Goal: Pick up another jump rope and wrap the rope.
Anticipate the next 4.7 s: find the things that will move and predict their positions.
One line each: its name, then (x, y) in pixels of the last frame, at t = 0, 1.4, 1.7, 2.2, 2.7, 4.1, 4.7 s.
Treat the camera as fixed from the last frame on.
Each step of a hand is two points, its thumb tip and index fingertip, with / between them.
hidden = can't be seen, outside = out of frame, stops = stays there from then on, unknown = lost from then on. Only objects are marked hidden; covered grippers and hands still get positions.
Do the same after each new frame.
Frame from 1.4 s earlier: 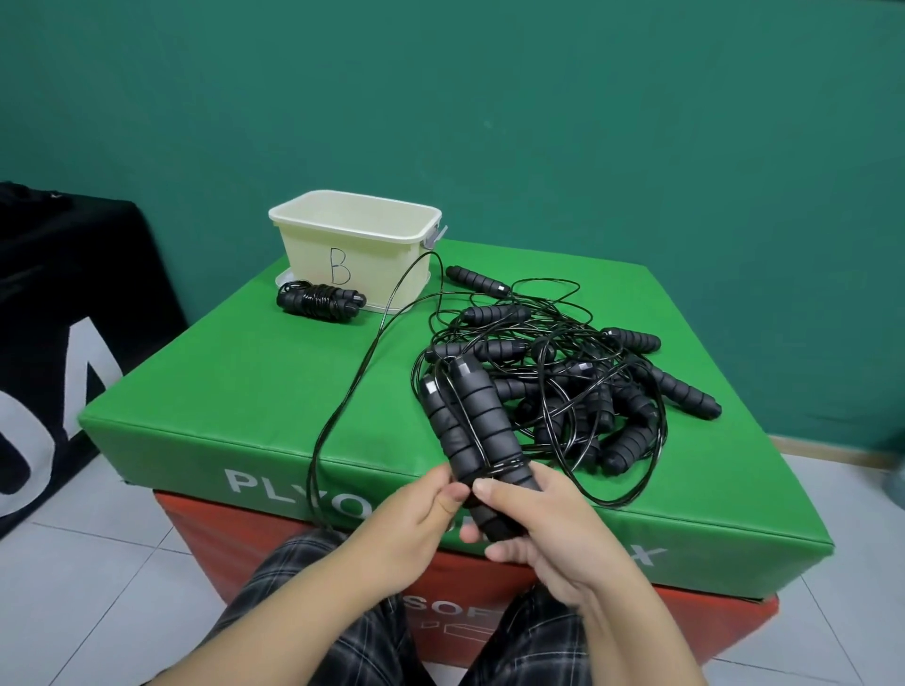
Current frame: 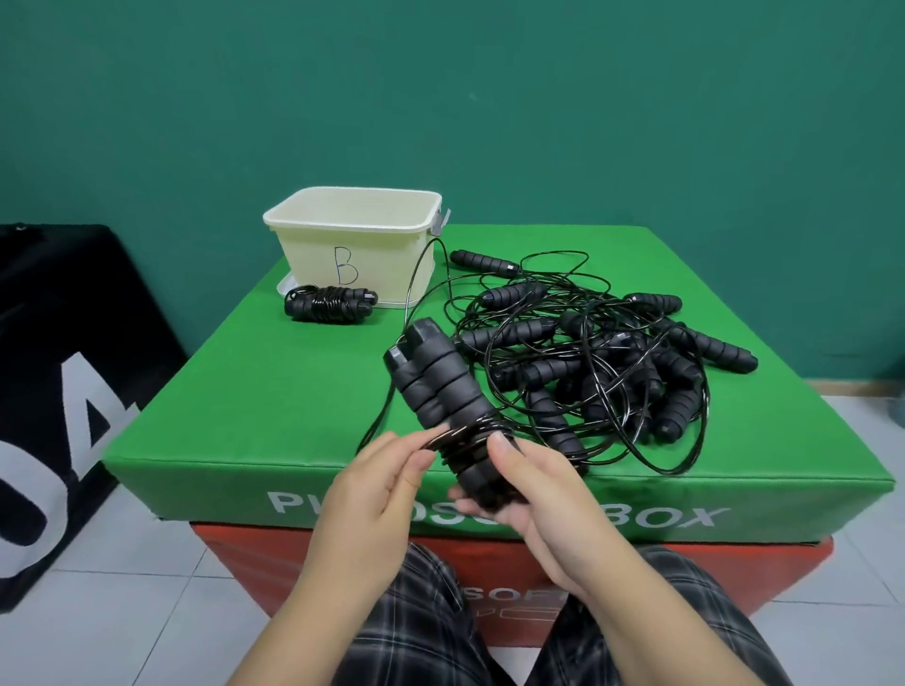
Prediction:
black jump rope with foam handles: (452, 413) (432, 430) (460, 422) (436, 415) (425, 432) (440, 439) (473, 433)
left hand: (429, 444)/(454, 427) (434, 461)/(435, 497) (446, 475)/(463, 433) (413, 456)/(421, 451) (431, 454)/(430, 481) (450, 463)/(434, 504) (454, 481)/(466, 444)
right hand: (475, 432)/(455, 451) (437, 472)/(470, 389) (459, 462)/(465, 423) (491, 431)/(450, 458) (466, 449)/(457, 407) (472, 443)/(459, 410) (459, 501)/(479, 426)

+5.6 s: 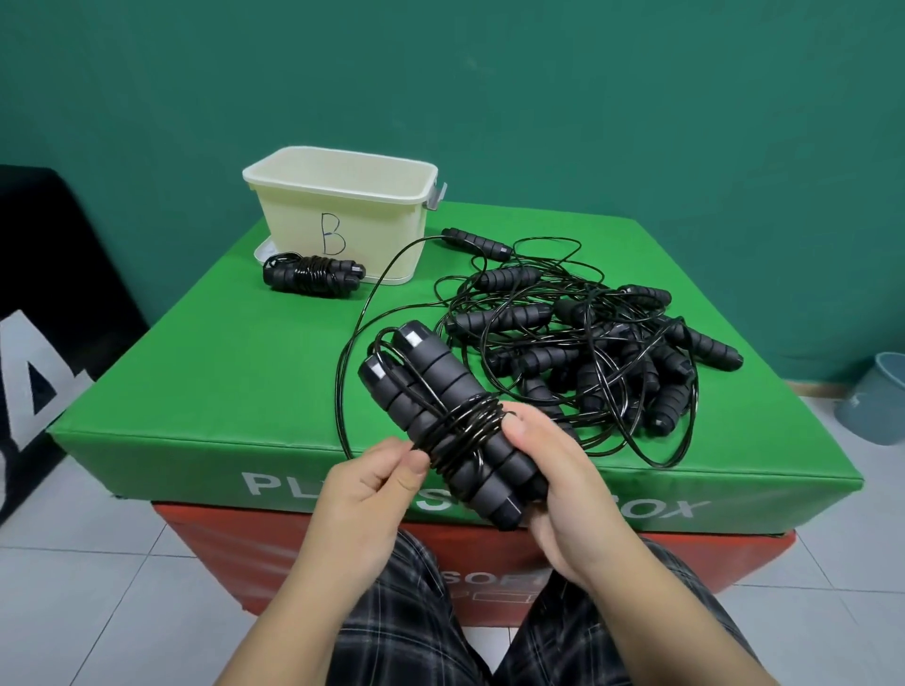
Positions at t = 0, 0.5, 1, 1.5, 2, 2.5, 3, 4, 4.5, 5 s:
black jump rope with foam handles: (452, 421) (452, 423) (469, 423) (448, 430) (459, 442) (462, 431) (448, 438) (440, 440) (471, 434) (452, 449)
left hand: (427, 436)/(413, 505) (446, 454)/(442, 497) (428, 439)/(452, 426) (405, 451)/(424, 459) (437, 442)/(436, 502) (458, 450)/(466, 478) (419, 452)/(424, 467) (427, 450)/(422, 499) (418, 446)/(426, 461) (406, 446)/(443, 441)
right hand: (495, 424)/(471, 412) (442, 490)/(474, 384) (467, 444)/(476, 401) (473, 433)/(462, 406) (499, 424)/(467, 397) (448, 460)/(479, 387) (466, 446)/(453, 410) (434, 466)/(448, 395) (449, 456)/(463, 416) (465, 448)/(458, 398)

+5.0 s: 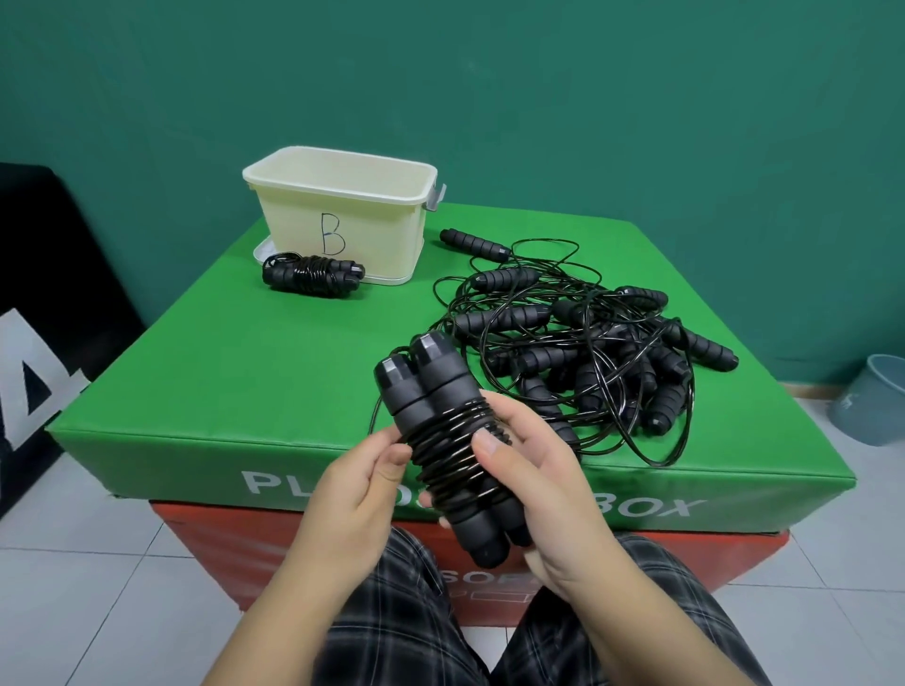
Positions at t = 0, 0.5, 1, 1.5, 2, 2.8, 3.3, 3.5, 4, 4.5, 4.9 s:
black jump rope with foam handles: (454, 446) (443, 448) (473, 427) (448, 458) (446, 466) (482, 439) (468, 469) (466, 472) (454, 449) (481, 445) (459, 470)
left hand: (410, 442)/(445, 438) (410, 437)/(425, 487) (443, 449)/(465, 438) (407, 440)/(387, 486) (408, 437)/(422, 479) (445, 454)/(470, 454) (418, 453)/(433, 456) (421, 447)/(408, 505) (440, 458)/(425, 507) (430, 452)/(438, 468) (409, 455)/(435, 438)
right hand: (467, 445)/(460, 397) (456, 443)/(439, 393) (449, 455)/(471, 393) (450, 458)/(443, 418) (451, 441)/(458, 396) (454, 459)/(467, 404) (466, 456)/(448, 434) (459, 442)/(448, 458) (437, 480)/(455, 385) (456, 449)/(474, 403) (470, 456)/(442, 433)

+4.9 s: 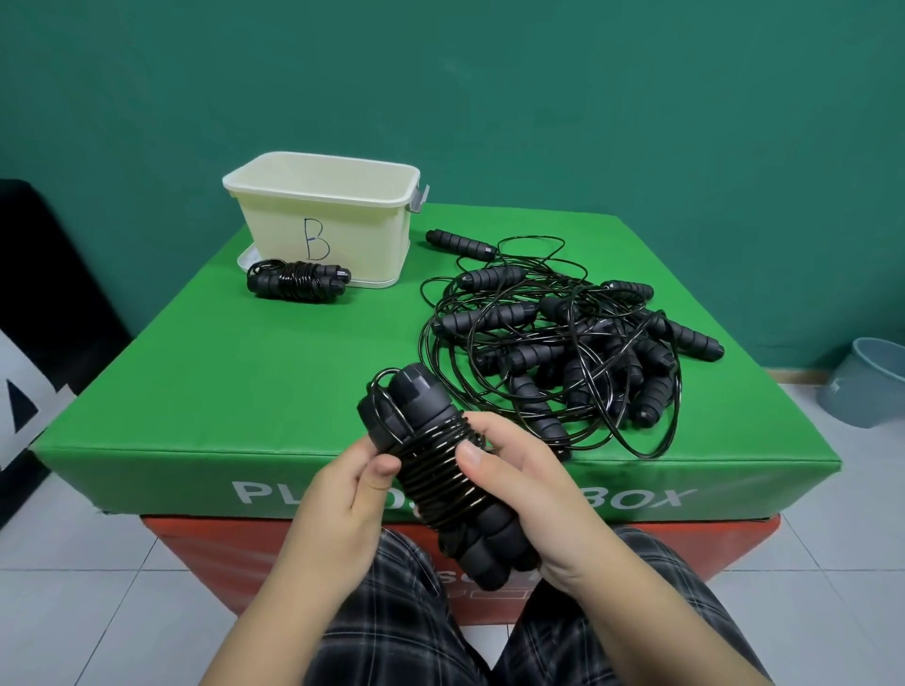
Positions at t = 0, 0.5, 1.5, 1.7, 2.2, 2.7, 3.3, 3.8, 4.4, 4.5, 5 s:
black jump rope with foam handles: (444, 472) (428, 476) (453, 484) (443, 473) (453, 453) (464, 488) (440, 506) (468, 516) (442, 524) stops
left hand: (390, 460)/(421, 441) (389, 441)/(377, 511) (394, 450)/(437, 432) (395, 435)/(393, 490) (442, 454)/(430, 501) (400, 455)/(400, 434) (414, 451)/(419, 440) (512, 491)/(476, 451) (484, 478)/(466, 461) (476, 475)/(461, 454) (467, 471)/(461, 444)
right hand: (454, 458)/(428, 436) (442, 443)/(432, 398) (444, 460)/(425, 449) (440, 446)/(432, 403) (424, 483)/(463, 388) (440, 476)/(436, 422) (436, 464)/(438, 389) (466, 430)/(460, 434) (470, 438)/(456, 436) (477, 433)/(458, 435) (504, 433)/(486, 438)

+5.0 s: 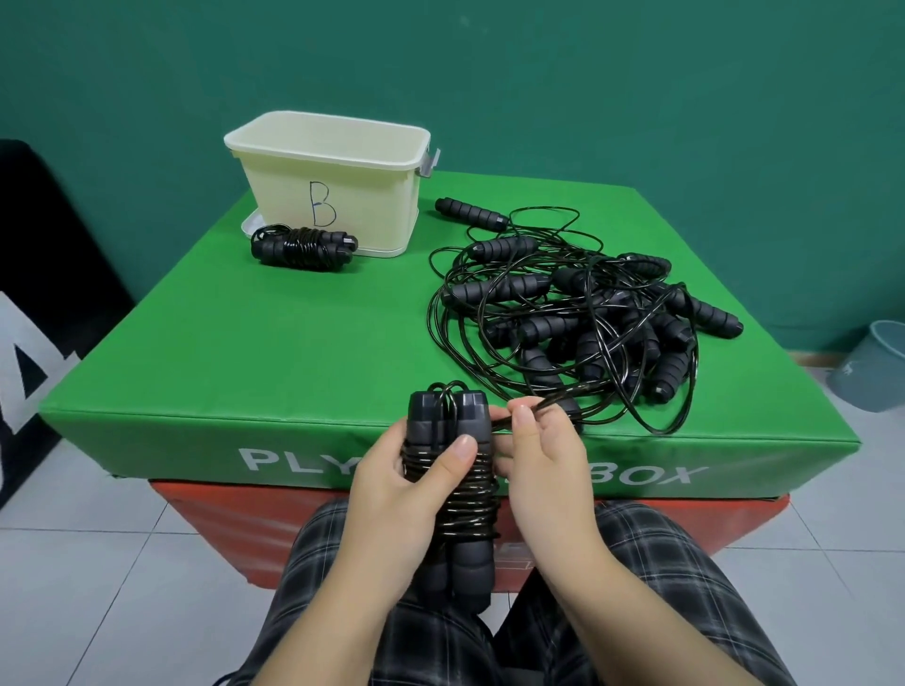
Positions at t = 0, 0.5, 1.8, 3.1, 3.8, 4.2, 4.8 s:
black jump rope with foam handles: (452, 495) (425, 482) (411, 403) (399, 403) (391, 406) (395, 406) (378, 394)
left hand: (480, 441)/(474, 413) (456, 429)/(442, 417) (425, 356)/(400, 323) (401, 352)/(397, 352) (378, 349)/(372, 329) (372, 348)/(380, 341) (340, 347)/(345, 338)
right hand: (517, 404)/(498, 408) (486, 416)/(450, 408) (444, 340)/(450, 309) (417, 352)/(418, 339) (412, 358)/(397, 332) (399, 372)/(410, 337) (373, 384)/(373, 355)

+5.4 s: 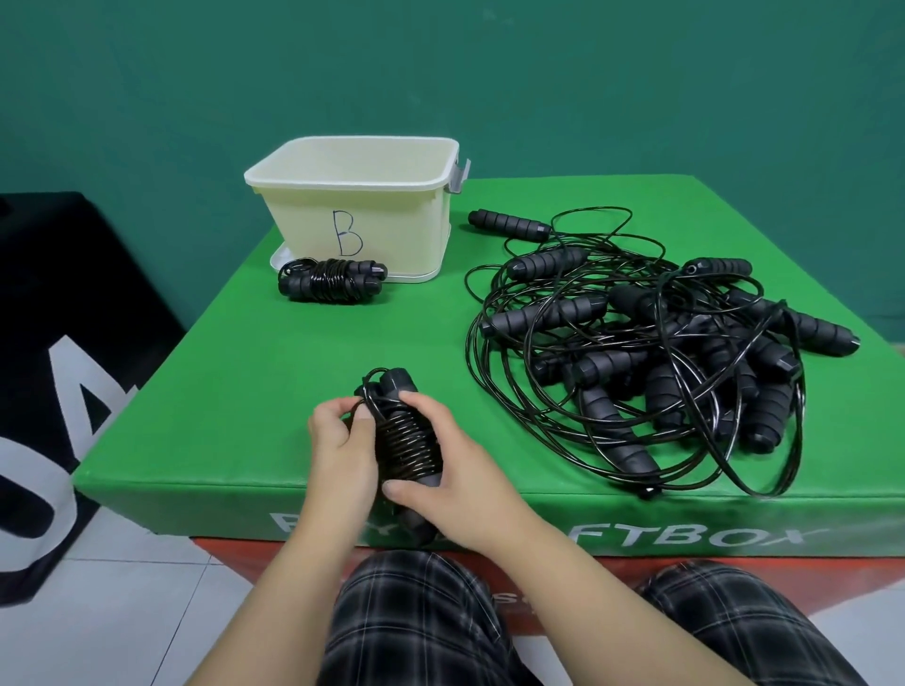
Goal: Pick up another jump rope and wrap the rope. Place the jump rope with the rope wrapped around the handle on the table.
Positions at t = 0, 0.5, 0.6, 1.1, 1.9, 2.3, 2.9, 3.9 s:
black jump rope with foam handles: (403, 446) (386, 438) (383, 435) (382, 439) (384, 404) (347, 374) (332, 299) (324, 299)
left hand: (361, 402)/(361, 399) (358, 418)/(336, 450) (361, 426)/(340, 460) (384, 440)/(371, 495) (371, 385)/(367, 463) (285, 353)/(306, 400) (281, 282)/(289, 303) (431, 365)/(432, 401)
right hand: (383, 487)/(394, 390) (359, 468)/(381, 382) (361, 465)/(399, 369) (387, 473)/(415, 402) (385, 439)/(406, 384) (433, 396)/(436, 363) (451, 367)/(443, 355) (496, 357)/(486, 337)

